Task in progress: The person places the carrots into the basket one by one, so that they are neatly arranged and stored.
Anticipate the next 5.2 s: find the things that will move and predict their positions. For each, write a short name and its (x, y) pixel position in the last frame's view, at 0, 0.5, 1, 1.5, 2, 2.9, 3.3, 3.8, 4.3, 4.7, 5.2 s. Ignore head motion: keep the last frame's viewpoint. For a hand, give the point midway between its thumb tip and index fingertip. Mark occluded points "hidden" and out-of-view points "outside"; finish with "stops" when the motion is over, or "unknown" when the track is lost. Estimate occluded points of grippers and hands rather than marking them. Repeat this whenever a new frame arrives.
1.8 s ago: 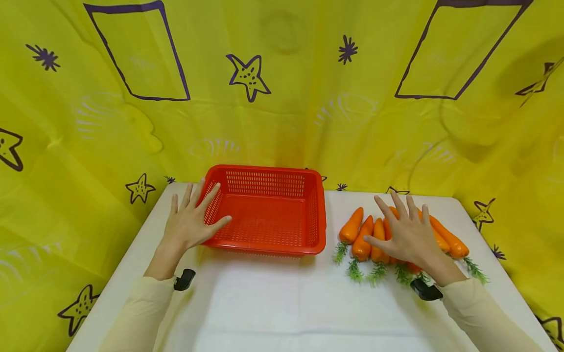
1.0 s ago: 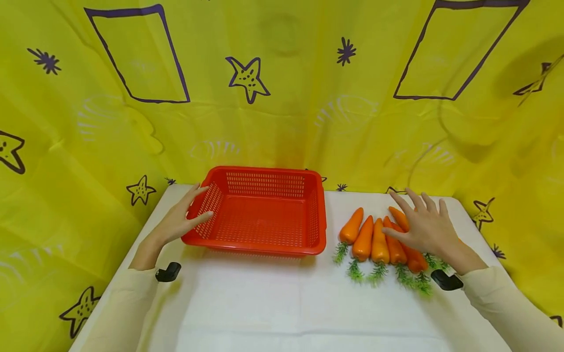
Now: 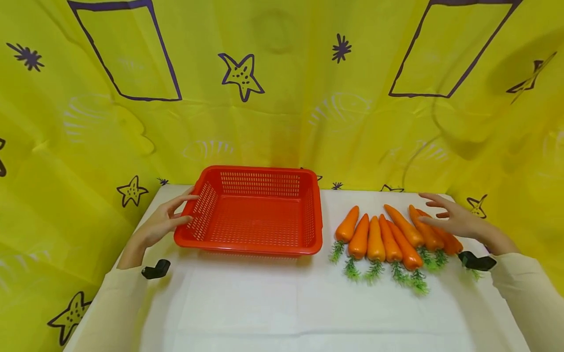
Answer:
orange carrot with green leaves: (445, 237) (445, 237) (447, 235) (450, 237) (442, 224) (427, 199) (384, 186) (321, 184) (271, 191) (237, 203) (226, 212)
right hand: (426, 208) (438, 217) (436, 222) (436, 226) unknown

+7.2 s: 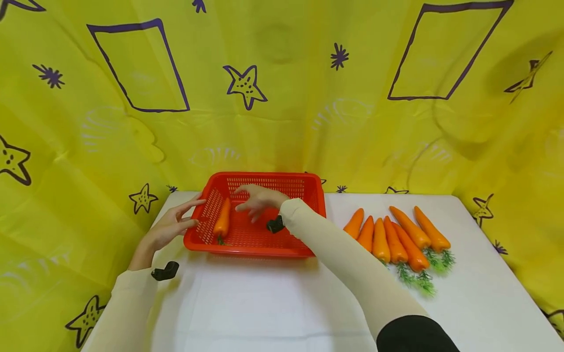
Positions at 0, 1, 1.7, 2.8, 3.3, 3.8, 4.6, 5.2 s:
orange carrot with green leaves: (432, 230) (432, 230) (432, 230) (432, 230) (432, 230) (431, 228) (431, 230) (441, 219)
right hand: (239, 203) (290, 197) (368, 190) (430, 204) (432, 220) (430, 223) (427, 224) (436, 213)

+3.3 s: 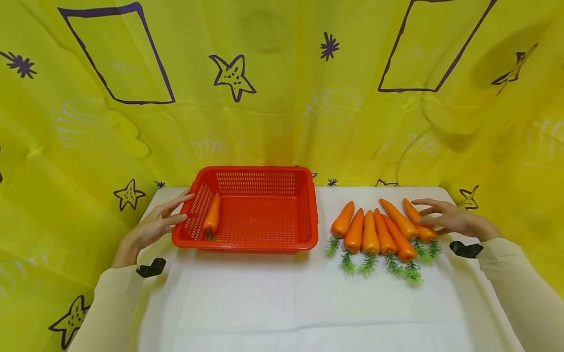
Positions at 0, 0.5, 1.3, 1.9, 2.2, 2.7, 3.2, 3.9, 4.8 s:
orange carrot with green leaves: (420, 222) (420, 221) (420, 223) (430, 212) (432, 203) (431, 198) (398, 188) (323, 182) (251, 193)
right hand: (421, 212) (418, 215) (415, 217) (424, 205) (425, 196) (421, 189) (387, 178) (314, 174) (246, 187)

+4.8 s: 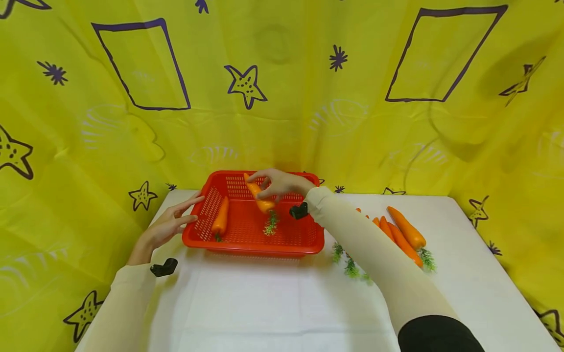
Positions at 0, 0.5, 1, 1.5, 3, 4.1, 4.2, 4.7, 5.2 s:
orange carrot with green leaves: (260, 196) (245, 211) (239, 216) stops
right hand: (255, 191) (240, 203) (235, 210) (232, 210) (238, 212) (287, 192) (296, 191) (348, 188) (394, 194)

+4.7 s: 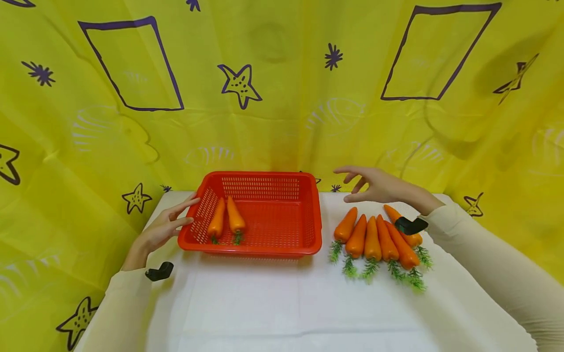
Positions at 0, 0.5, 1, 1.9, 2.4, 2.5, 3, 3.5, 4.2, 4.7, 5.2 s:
orange carrot with green leaves: (403, 225) (403, 225) (403, 225) (403, 225) (403, 225) (402, 226) (401, 226) (402, 225) (412, 207) (415, 183) (401, 179)
right hand: (344, 187) (391, 192) (399, 201) (400, 217) (399, 219) (399, 219) (397, 219) (396, 218) (406, 199) (414, 175) (400, 170)

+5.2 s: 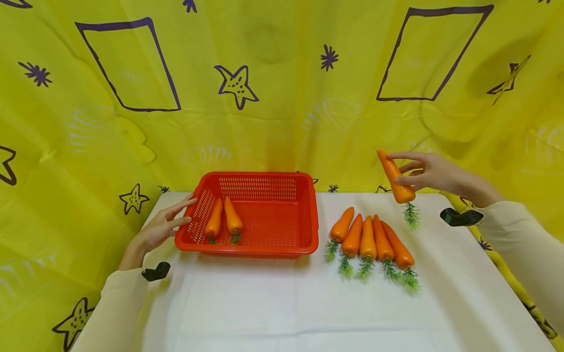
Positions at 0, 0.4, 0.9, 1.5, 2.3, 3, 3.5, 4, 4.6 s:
orange carrot with green leaves: (396, 179) (368, 177) (317, 181) (276, 194) (250, 212) (241, 219) stops
right hand: (396, 170) (367, 168) (315, 172) (273, 186) (246, 204) (237, 210) stops

